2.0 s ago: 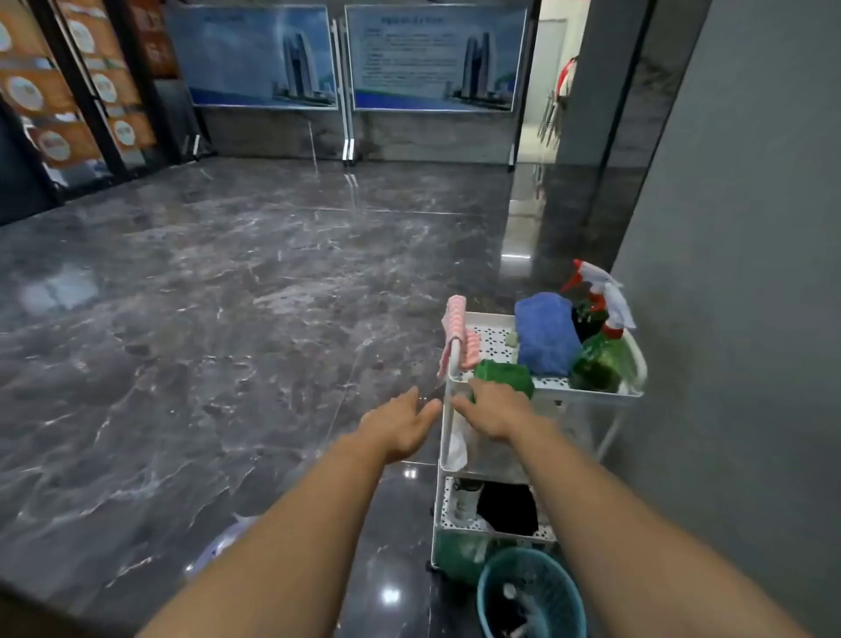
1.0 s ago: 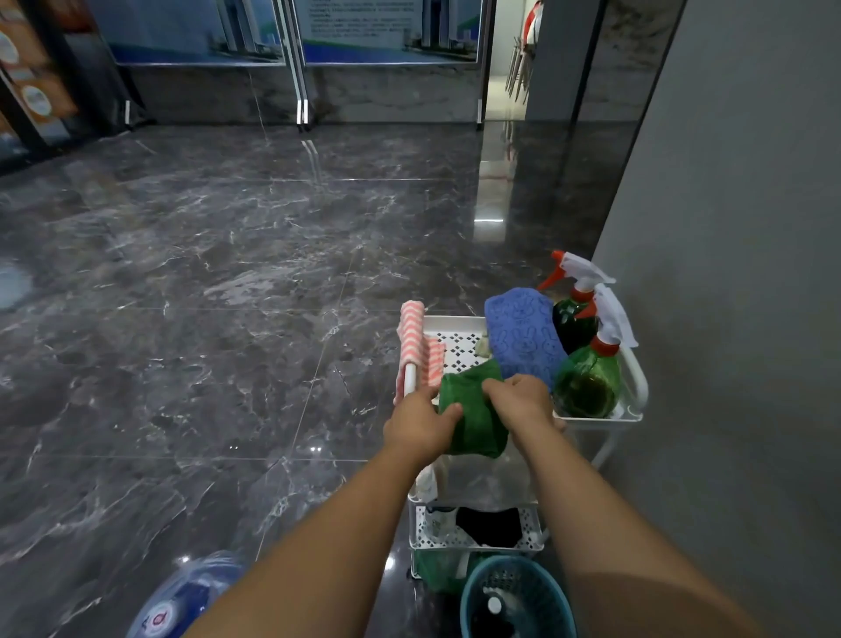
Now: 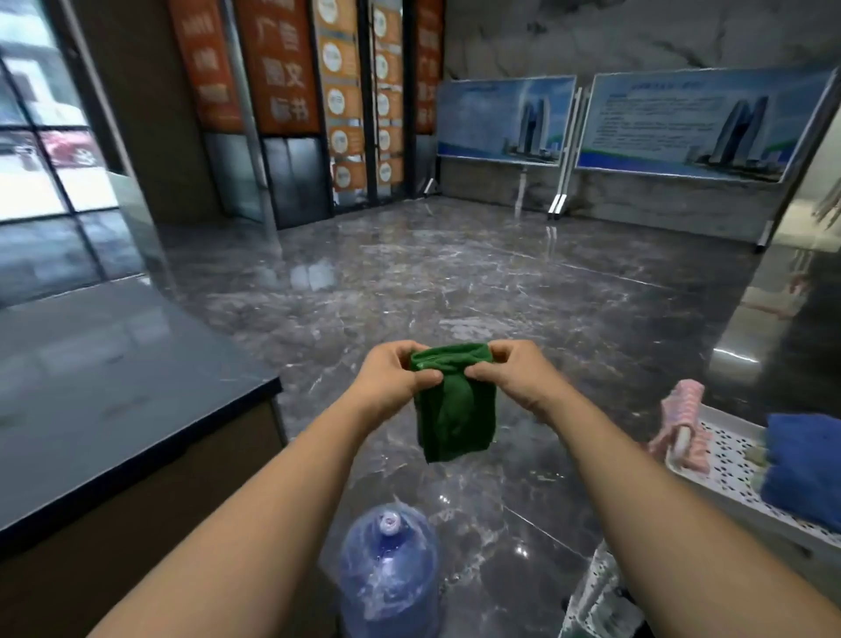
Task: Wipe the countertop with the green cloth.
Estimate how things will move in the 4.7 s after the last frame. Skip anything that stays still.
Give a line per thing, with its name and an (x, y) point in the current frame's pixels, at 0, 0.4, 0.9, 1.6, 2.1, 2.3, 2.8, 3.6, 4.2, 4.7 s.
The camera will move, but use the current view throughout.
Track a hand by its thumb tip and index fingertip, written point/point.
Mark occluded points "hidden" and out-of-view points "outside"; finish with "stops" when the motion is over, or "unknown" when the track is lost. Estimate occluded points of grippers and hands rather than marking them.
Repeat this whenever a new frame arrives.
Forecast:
green cloth: (455, 401) (170, 448) outside outside outside outside outside outside outside outside
left hand: (437, 384)/(437, 367) (144, 419)/(135, 405) outside outside outside outside outside outside outside outside
right hand: (469, 375)/(464, 363) (206, 395)/(210, 386) outside outside outside outside outside outside outside outside

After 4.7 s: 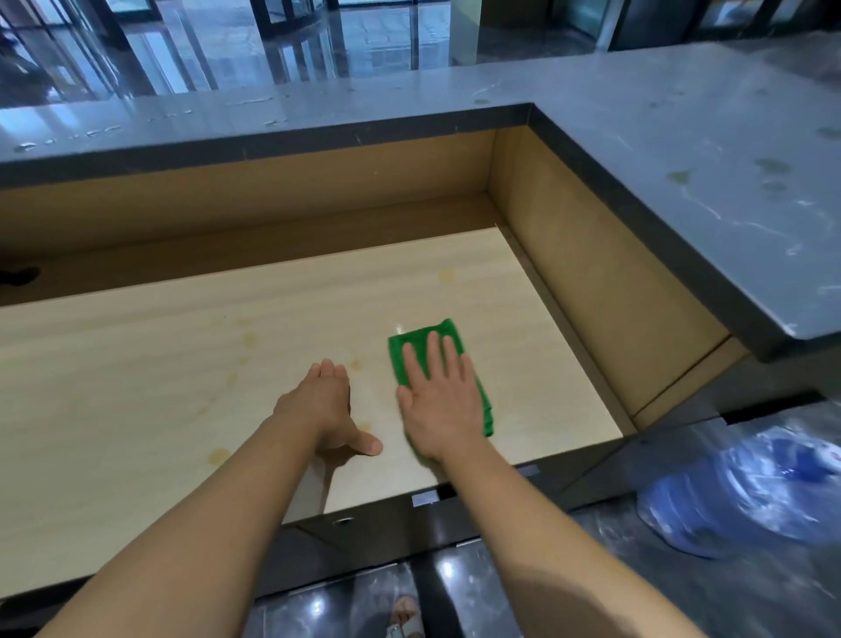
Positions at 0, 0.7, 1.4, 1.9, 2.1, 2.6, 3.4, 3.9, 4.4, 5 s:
green cloth: (439, 380) (514, 402) (521, 397) (415, 360) (484, 366) (395, 350) (447, 282) (459, 258) (398, 251) (468, 229)
left hand: (383, 450)/(337, 372) (381, 449)/(338, 379) (360, 454)/(340, 359) (362, 455)/(325, 350) (360, 453)/(329, 365) (345, 373)/(330, 337) (340, 307)/(332, 286) (338, 285)/(325, 270) (339, 298)/(318, 262) (336, 299)/(316, 246)
right hand: (402, 380)/(412, 335) (479, 385)/(503, 345) (487, 377)/(513, 341) (388, 355)/(395, 317) (458, 353)/(476, 318) (360, 346)/(370, 308) (418, 269)/(438, 242) (438, 249)/(447, 228) (368, 244)/(379, 223) (445, 224)/(459, 208)

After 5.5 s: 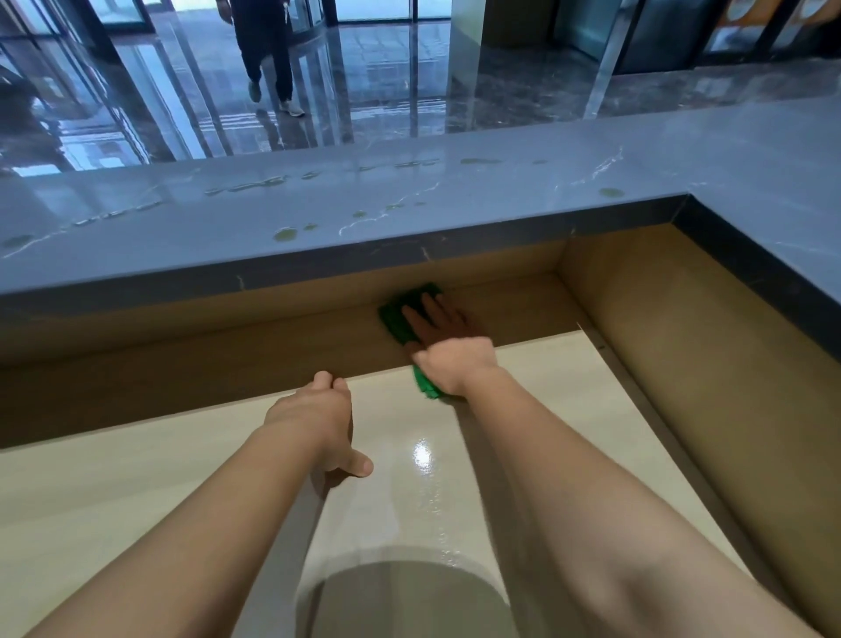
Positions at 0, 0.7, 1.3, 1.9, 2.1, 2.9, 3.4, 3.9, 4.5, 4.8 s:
green cloth: (428, 338) (401, 357) (515, 340) (180, 398) (151, 416) (261, 433) (170, 491) (390, 477) (110, 603) (347, 590)
left hand: (374, 465)/(341, 381) (376, 461)/(342, 375) (368, 453)/(327, 366) (88, 594)/(103, 474) (65, 624)/(93, 495) (78, 635)/(77, 491) outside/(37, 568) outside/(32, 617) outside outside
right hand: (410, 338)/(407, 302) (368, 362)/(371, 327) (480, 336)/(497, 308) (129, 410)/(143, 368) (101, 425)/(117, 389) (213, 428)/(239, 379) (125, 500)/(141, 437) (351, 463)/(381, 413) (53, 624)/(80, 537) (306, 592)/(333, 510)

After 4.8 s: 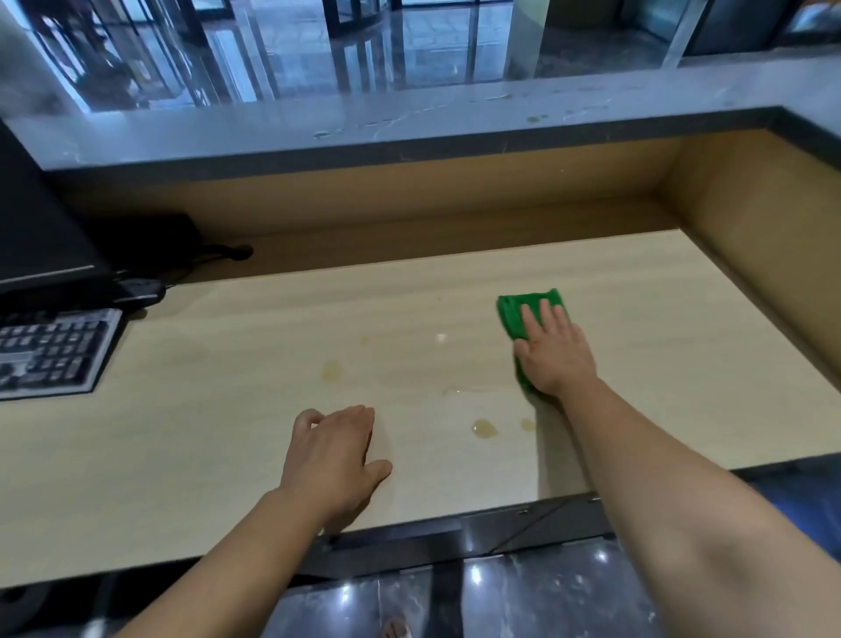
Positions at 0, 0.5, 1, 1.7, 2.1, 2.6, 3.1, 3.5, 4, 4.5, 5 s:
green cloth: (541, 339) (473, 364) (466, 374) (507, 395) (442, 416) (652, 410) (448, 448) (561, 422) (457, 435) (227, 466) (404, 397)
left hand: (394, 446)/(374, 430) (395, 480)/(374, 434) (397, 482)/(373, 455) (394, 481)/(370, 445) (394, 482)/(369, 463) (394, 481)/(368, 458) (396, 479)/(368, 453) (396, 478)/(368, 448) (237, 487)/(244, 476) (132, 529)/(159, 475) (163, 509)/(177, 481)
right hand: (520, 335)/(529, 301) (443, 360)/(454, 323) (441, 376)/(439, 337) (473, 390)/(488, 348) (415, 428)/(409, 383) (623, 401)/(633, 363) (414, 450)/(428, 399) (531, 421)/(536, 375) (421, 422)/(450, 381) (183, 489)/(185, 436) (374, 395)/(384, 353)

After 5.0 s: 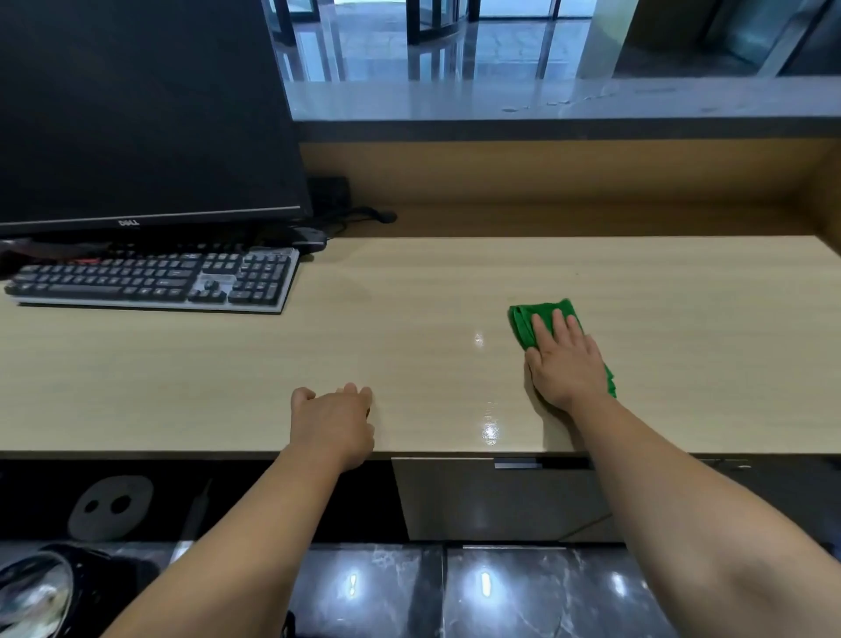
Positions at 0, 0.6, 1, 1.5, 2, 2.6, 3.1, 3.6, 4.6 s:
green cloth: (560, 351) (399, 343) (499, 301) (461, 285) (448, 264) (478, 227) (396, 257) (556, 257) (624, 296)
left hand: (362, 411)/(365, 392) (364, 400)/(362, 406) (388, 339)/(376, 340) (394, 340)/(371, 325) (396, 341)/(372, 325) (395, 316)/(371, 291) (395, 319)/(371, 288) (407, 317)/(393, 287) (441, 333)/(447, 320)
right hand: (534, 345)/(540, 311) (368, 351)/(365, 315) (474, 302)/(471, 273) (432, 282)/(437, 252) (426, 268)/(420, 243) (450, 225)/(457, 206) (383, 256)/(369, 240) (536, 250)/(540, 231) (608, 290)/(619, 267)

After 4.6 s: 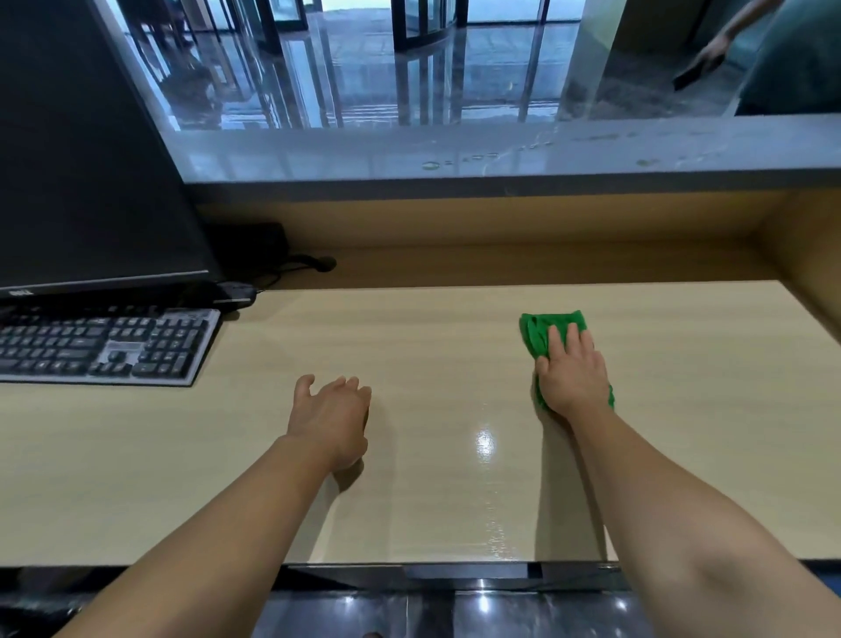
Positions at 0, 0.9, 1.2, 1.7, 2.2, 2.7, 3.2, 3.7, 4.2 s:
green cloth: (564, 359) (489, 452) (551, 432) (544, 276) (515, 146) (511, 159) (434, 148) (326, 154) (463, 141)
left hand: (349, 418)/(364, 397) (355, 411)/(370, 374) (362, 397)/(377, 365) (371, 302)/(386, 275) (344, 182)/(347, 156) (299, 191)/(307, 175) (294, 195)/(302, 153) (312, 191)/(307, 173) (300, 196)/(283, 150)
right hand: (545, 354)/(560, 325) (483, 473)/(456, 418) (559, 417)/(548, 415) (552, 271)/(543, 257) (522, 122)/(516, 107) (496, 141)/(509, 123) (401, 131)/(412, 108) (309, 146)/(303, 124) (441, 127)/(450, 108)

